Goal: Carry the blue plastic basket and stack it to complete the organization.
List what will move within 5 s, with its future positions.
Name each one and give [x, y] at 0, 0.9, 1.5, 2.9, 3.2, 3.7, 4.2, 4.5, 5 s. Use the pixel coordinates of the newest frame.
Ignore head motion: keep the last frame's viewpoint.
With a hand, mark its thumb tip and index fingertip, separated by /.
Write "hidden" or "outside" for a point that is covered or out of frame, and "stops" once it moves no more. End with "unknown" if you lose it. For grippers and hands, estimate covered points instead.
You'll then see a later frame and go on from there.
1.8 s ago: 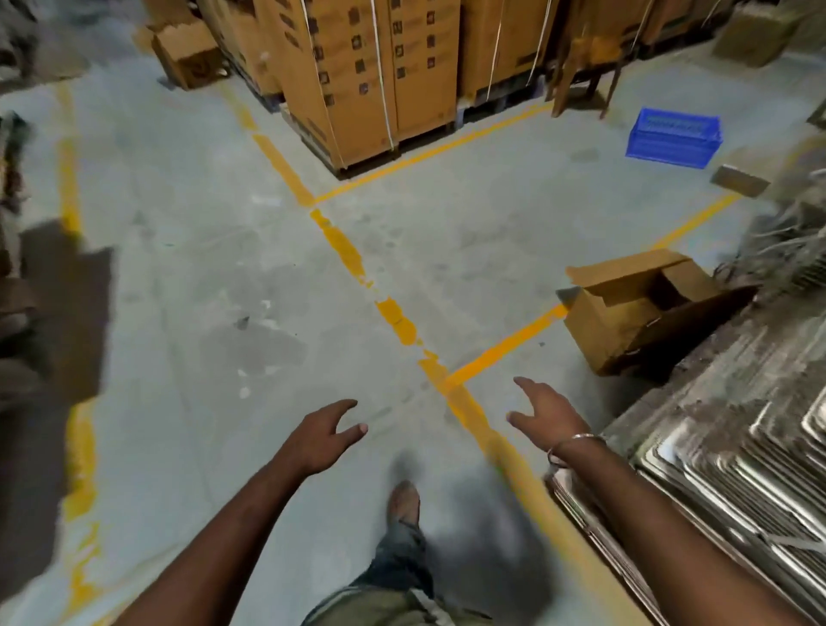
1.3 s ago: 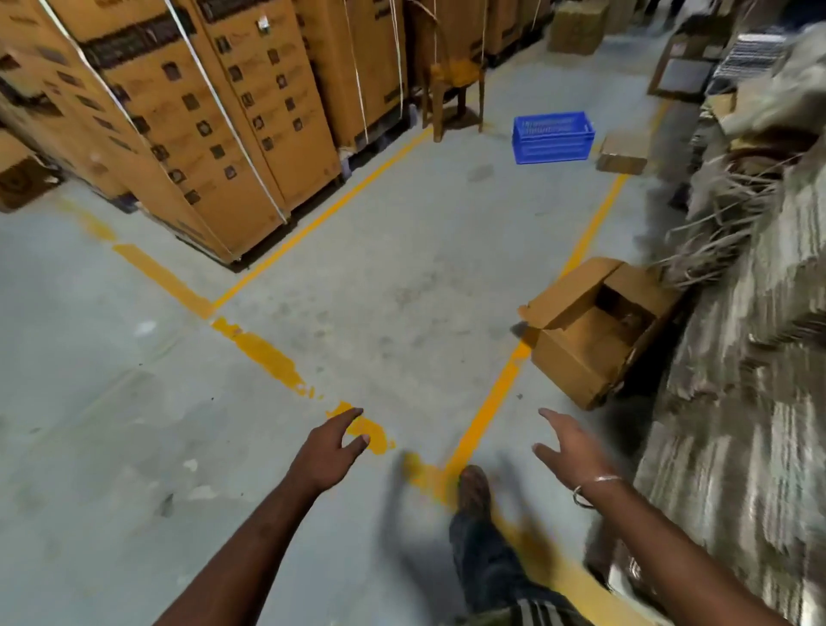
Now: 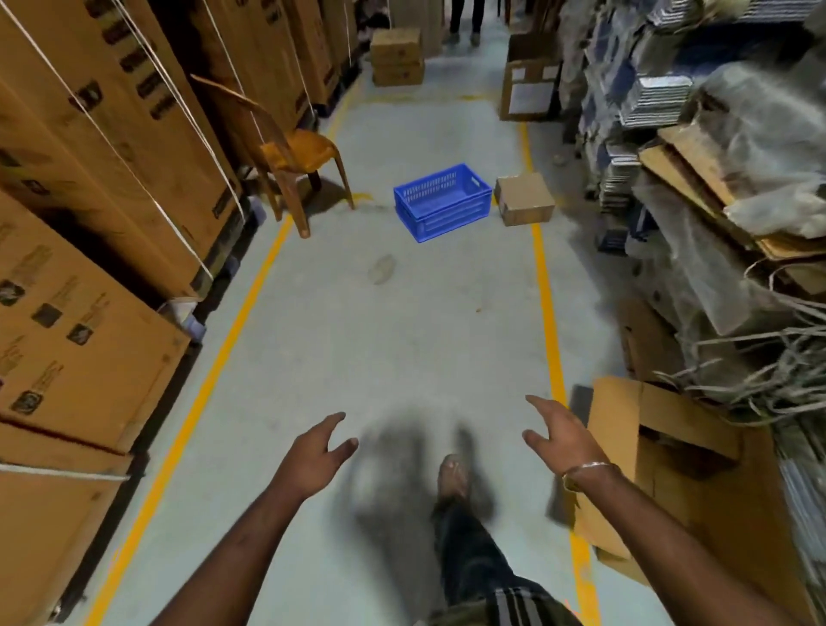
blue plastic basket: [443, 203] [443, 203] [443, 203] [446, 152] [452, 116] [477, 84] [511, 125] [526, 173] [542, 243]
left hand: [355, 440]/[344, 415] [356, 200]/[349, 202] [393, 146]/[386, 152] [412, 139]/[407, 145] [407, 102]/[403, 105] [436, 57]/[429, 64] [492, 89]/[486, 88] [524, 121]/[518, 121] [588, 183]/[584, 182]
right hand: [528, 433]/[532, 398] [460, 188]/[465, 180] [467, 142]/[469, 141] [498, 142]/[500, 143] [503, 114]/[509, 105] [488, 99]/[510, 73] [484, 150]/[507, 114] [471, 193]/[496, 199] [456, 246]/[465, 268]

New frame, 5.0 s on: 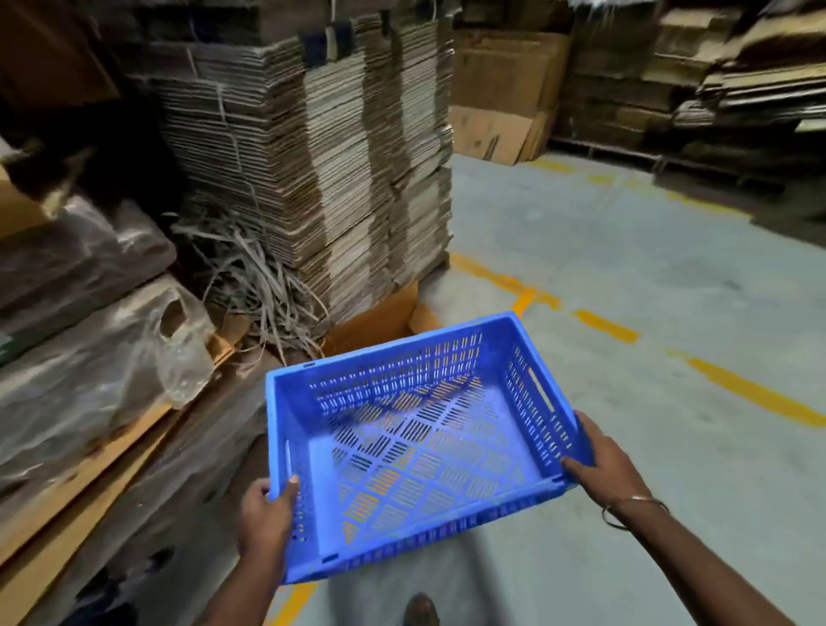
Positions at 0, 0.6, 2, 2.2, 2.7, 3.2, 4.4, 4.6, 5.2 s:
blue plastic basket: [423, 445] [524, 320] [670, 123] [687, 105] [645, 84] [582, 54] outside outside outside
left hand: [296, 479]/[286, 497] [420, 317]/[407, 325] [588, 137]/[579, 139] [605, 126]/[599, 124] [578, 110]/[567, 121] [531, 85]/[529, 89] [404, 9]/[402, 12] [392, 5]/[391, 5] outside
right hand: [565, 467]/[574, 414] [630, 397]/[656, 368] [737, 173]/[748, 165] [752, 149]/[762, 141] [703, 108]/[707, 102] [627, 70]/[628, 65] [448, 8]/[445, 2] outside outside

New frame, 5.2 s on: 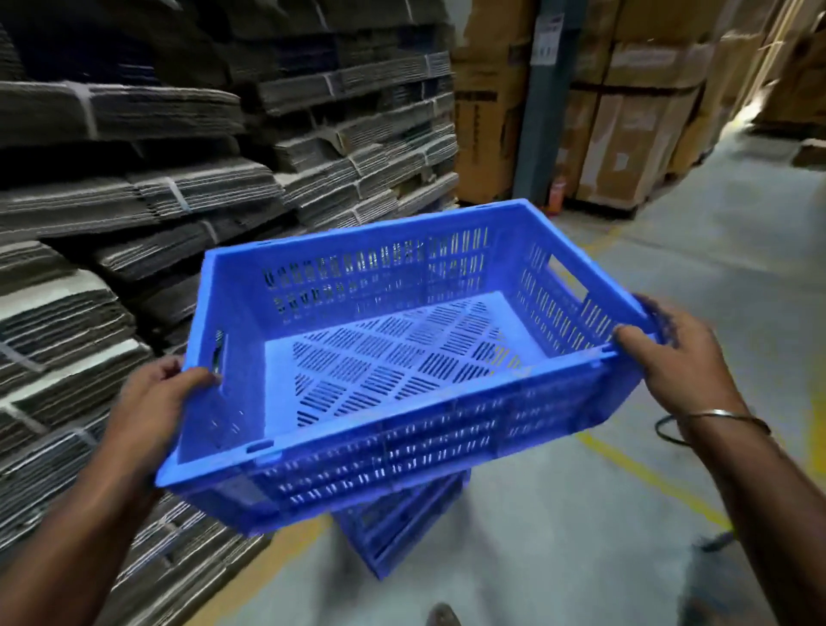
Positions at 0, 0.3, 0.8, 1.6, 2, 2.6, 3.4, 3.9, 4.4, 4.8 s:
blue plastic basket: [400, 361] [387, 283] [387, 251] [406, 254] [411, 256] [414, 253] [388, 277] stops
left hand: [217, 378]/[223, 382] [237, 312]/[242, 310] [276, 292]/[271, 291] [296, 310]/[294, 306] [315, 322]/[311, 313] [322, 320]/[306, 321] [349, 388]/[331, 379] [353, 388]/[328, 382] [344, 407]/[324, 397] [349, 405]/[332, 394]
right hand: [618, 333]/[613, 303] [539, 252]/[533, 230] [480, 204]/[477, 195] [484, 227]/[481, 217] [495, 227]/[487, 232] [499, 229]/[490, 227] [492, 281]/[489, 284] [495, 284]/[491, 284] [493, 299]/[492, 292] [493, 297]/[492, 290]

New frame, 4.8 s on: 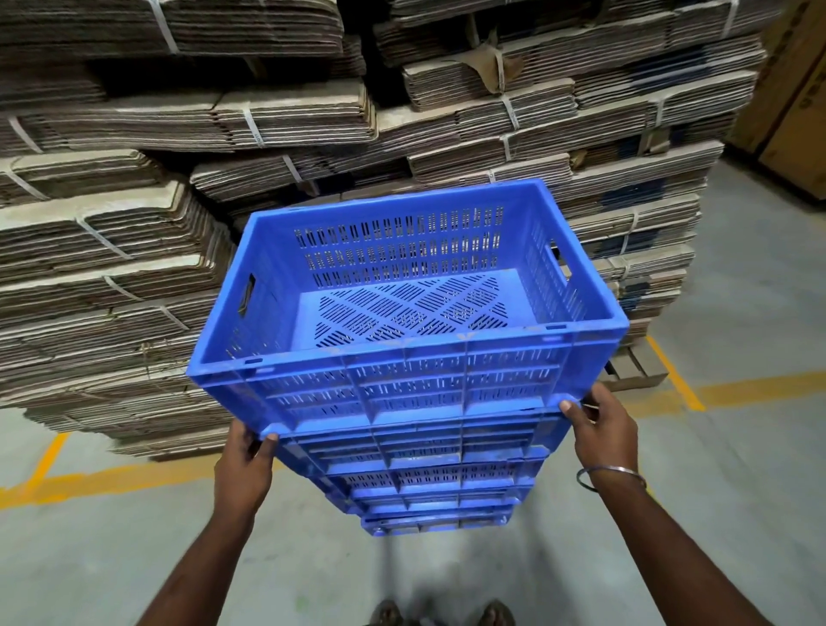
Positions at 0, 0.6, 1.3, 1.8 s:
left hand: [277, 432]/[265, 411] [283, 443]/[265, 426] [283, 435]/[268, 420] [260, 421]/[227, 376]
right hand: [564, 402]/[568, 392] [564, 412]/[575, 408] [566, 409]/[576, 410] [555, 401]/[608, 342]

